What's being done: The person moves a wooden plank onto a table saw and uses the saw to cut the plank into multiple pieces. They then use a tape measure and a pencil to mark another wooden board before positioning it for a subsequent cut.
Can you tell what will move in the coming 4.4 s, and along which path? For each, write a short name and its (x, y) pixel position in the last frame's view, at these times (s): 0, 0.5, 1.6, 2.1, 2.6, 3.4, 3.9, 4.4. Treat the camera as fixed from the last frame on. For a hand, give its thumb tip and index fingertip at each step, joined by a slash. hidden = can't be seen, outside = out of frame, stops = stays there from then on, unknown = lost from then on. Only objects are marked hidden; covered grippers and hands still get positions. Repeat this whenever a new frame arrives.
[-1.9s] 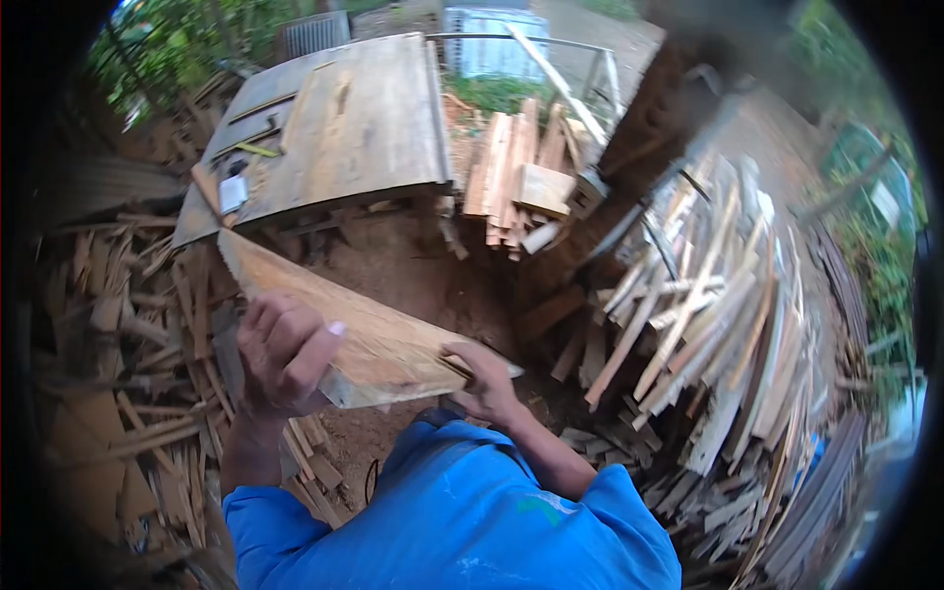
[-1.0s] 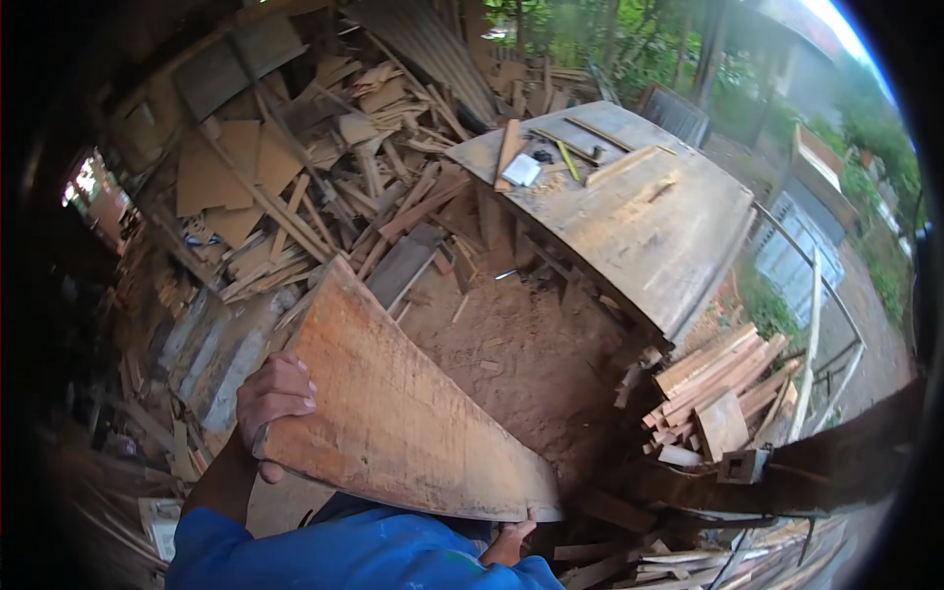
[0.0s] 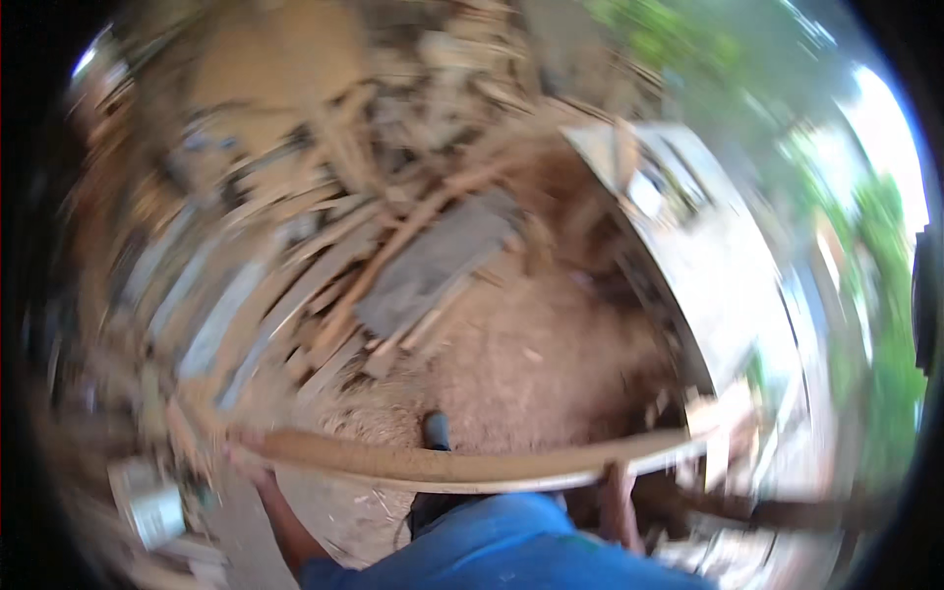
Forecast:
wide reddish-brown wooden plank: (494, 466) (621, 431) (613, 357) (628, 334) (636, 322) (641, 318) (646, 311) (652, 307)
left hand: (223, 446)/(234, 429) (347, 443)/(350, 440) (363, 402)/(363, 413) (397, 393)/(403, 404) (442, 363)/(424, 378) (453, 353)/(437, 370) (466, 347)/(448, 366) (481, 336)/(461, 355)
right hand: (613, 462)/(608, 463) (691, 392)/(689, 398) (652, 376)/(655, 378) (670, 343)/(680, 352) (672, 331)/(682, 343) (675, 327)/(686, 338) (679, 321)/(685, 332) (684, 314)/(694, 326)

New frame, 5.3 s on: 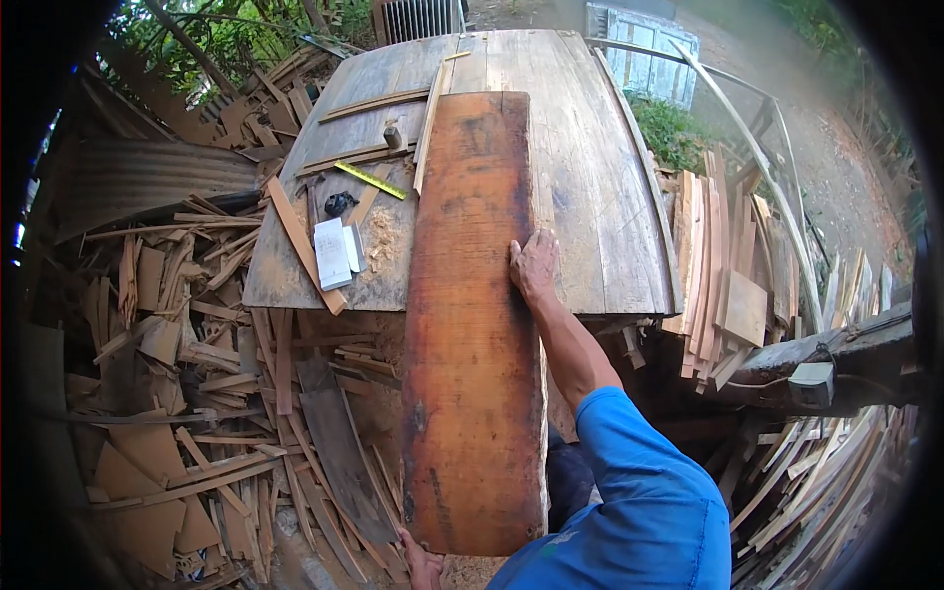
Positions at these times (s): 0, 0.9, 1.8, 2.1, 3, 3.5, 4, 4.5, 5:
wide reddish-brown wooden plank: (470, 298) (469, 255) (472, 241) (471, 246) (465, 256) (479, 248) (486, 234) (488, 230) (483, 227)
left hand: (393, 529)/(412, 532) (383, 503)/(403, 511) (388, 473)/(406, 480) (390, 464)/(407, 473) (406, 446)/(397, 460) (457, 251)/(429, 230) (467, 257)/(437, 232) (467, 255)/(438, 230) (456, 242)/(436, 222)
right hand: (513, 244)/(541, 231) (502, 210)/(530, 198) (519, 275)/(538, 252) unknown

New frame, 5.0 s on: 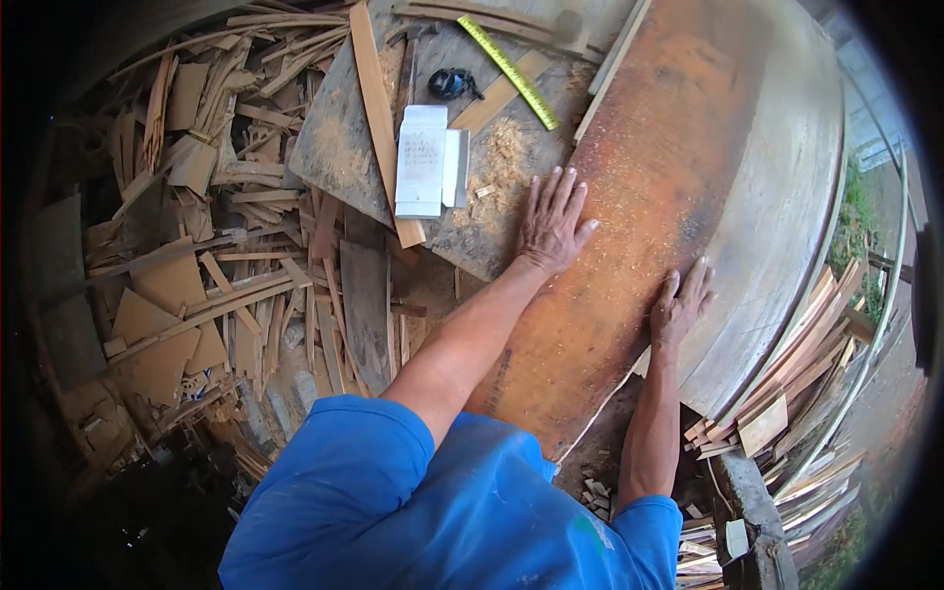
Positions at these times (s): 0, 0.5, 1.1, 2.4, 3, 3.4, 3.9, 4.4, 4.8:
wide reddish-brown wooden plank: (631, 221) (629, 205) (653, 163) (664, 157) (679, 127) (702, 109) (693, 91) (709, 78) (715, 66)
left hand: (593, 224)/(581, 184) (601, 229)/(591, 193) (606, 224)/(598, 184) (647, 175)/(633, 137) (655, 144)/(642, 109) (615, 275)/(620, 212) (538, 303)/(580, 252) (552, 276)/(595, 223) (567, 260)/(612, 208)
right hand: (675, 273)/(704, 260) (680, 249)/(707, 237) (682, 228)/(710, 216) (580, 403)/(617, 362) (600, 377)/(634, 335) (632, 338)/(644, 307) (623, 323)/(653, 282) (634, 300)/(666, 256) (652, 282)/(681, 241)

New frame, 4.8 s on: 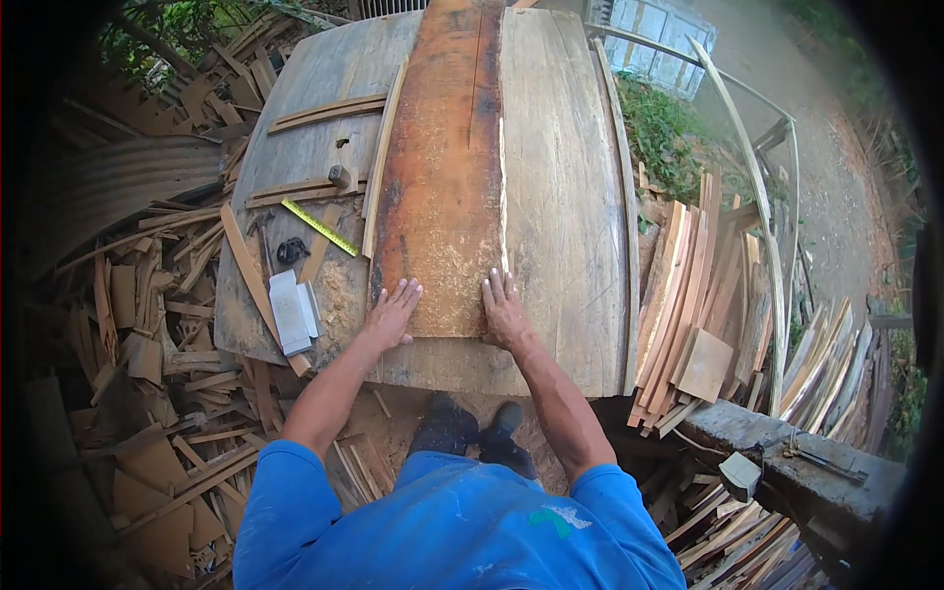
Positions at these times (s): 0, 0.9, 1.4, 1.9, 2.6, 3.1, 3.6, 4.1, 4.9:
wide reddish-brown wooden plank: (445, 136) (444, 128) (446, 120) (447, 110) (451, 96) (453, 89) (454, 84) (442, 81) (449, 52)
left hand: (413, 341)/(424, 287) (407, 306)/(421, 252) unknown
right hand: (490, 322)/(491, 279) (490, 298)/(489, 246) (492, 276)/(493, 218) (498, 255)/(497, 198) (498, 217)/(502, 193) unknown

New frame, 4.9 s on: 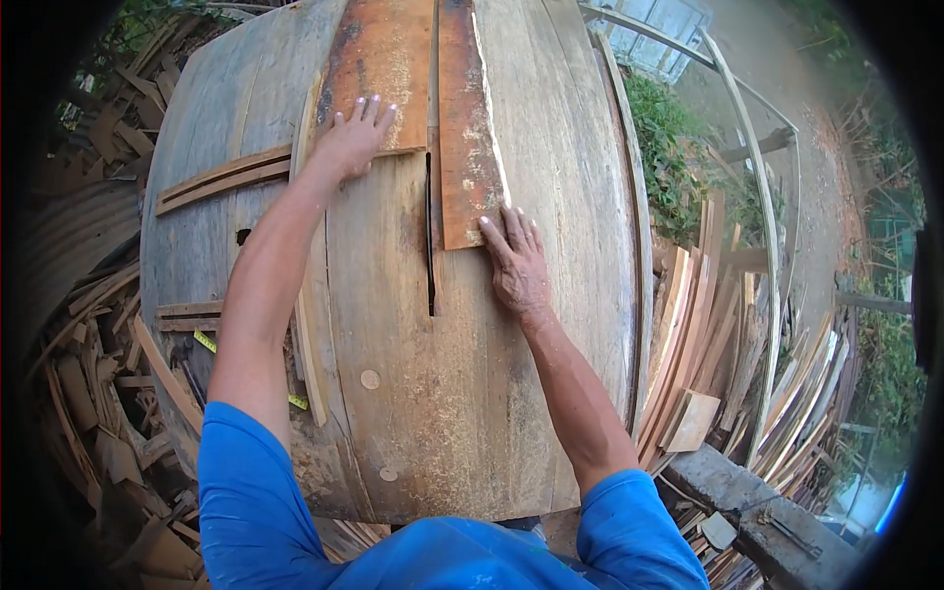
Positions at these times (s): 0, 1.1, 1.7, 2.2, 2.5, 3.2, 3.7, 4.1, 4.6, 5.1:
wide reddish-brown wooden plank: (381, 56) (449, 12) (612, 43) (629, 231) (597, 311) (567, 332) (573, 306) (603, 363) (588, 350) (588, 350)
narrow rough-edged wood strip: (465, 103) (514, 149) (599, 376) (576, 460) (592, 491) (621, 525) (668, 536) (644, 574) outside (229, 518)
left hand: (358, 158)/(383, 107) (522, 151)/(535, 111) (841, 385)/(836, 362) (724, 509)/(728, 494) (668, 559)/(691, 545) (620, 535)/(630, 524) (583, 509)/(585, 497) outside/(599, 575) outside/(292, 581) (270, 550)/(265, 551)
right hand: (496, 248)/(489, 216) (526, 284)/(528, 254) (586, 533)/(594, 521) (583, 515)/(583, 508) (597, 549)/(595, 546) outside outside outside outside (497, 562)/(493, 556)

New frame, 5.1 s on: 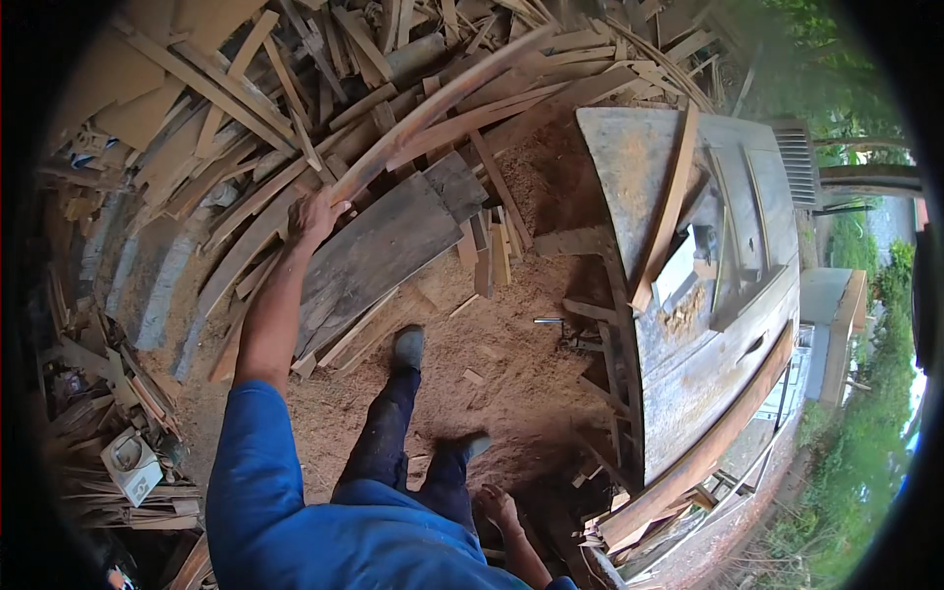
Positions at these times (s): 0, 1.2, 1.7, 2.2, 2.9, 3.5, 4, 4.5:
wide reddish-brown wooden plank: (723, 435) (723, 435) (700, 439) (665, 470) (602, 512) (604, 538) (611, 518) (636, 505)
left hand: (346, 202)/(329, 190) (388, 382)/(379, 378) (477, 446)/(472, 429) (581, 497)/(575, 486) (588, 518)/(576, 504) (601, 523)/(591, 514) (570, 504)/(552, 497) (518, 476)/(511, 461)
right hand: (475, 501)/(476, 493) (528, 519)/(531, 512) (611, 518)/(612, 523) (563, 538)/(562, 537) (410, 570)/(407, 554) (437, 589)/(433, 575) (476, 581)/(478, 566) (527, 556)/(527, 545)

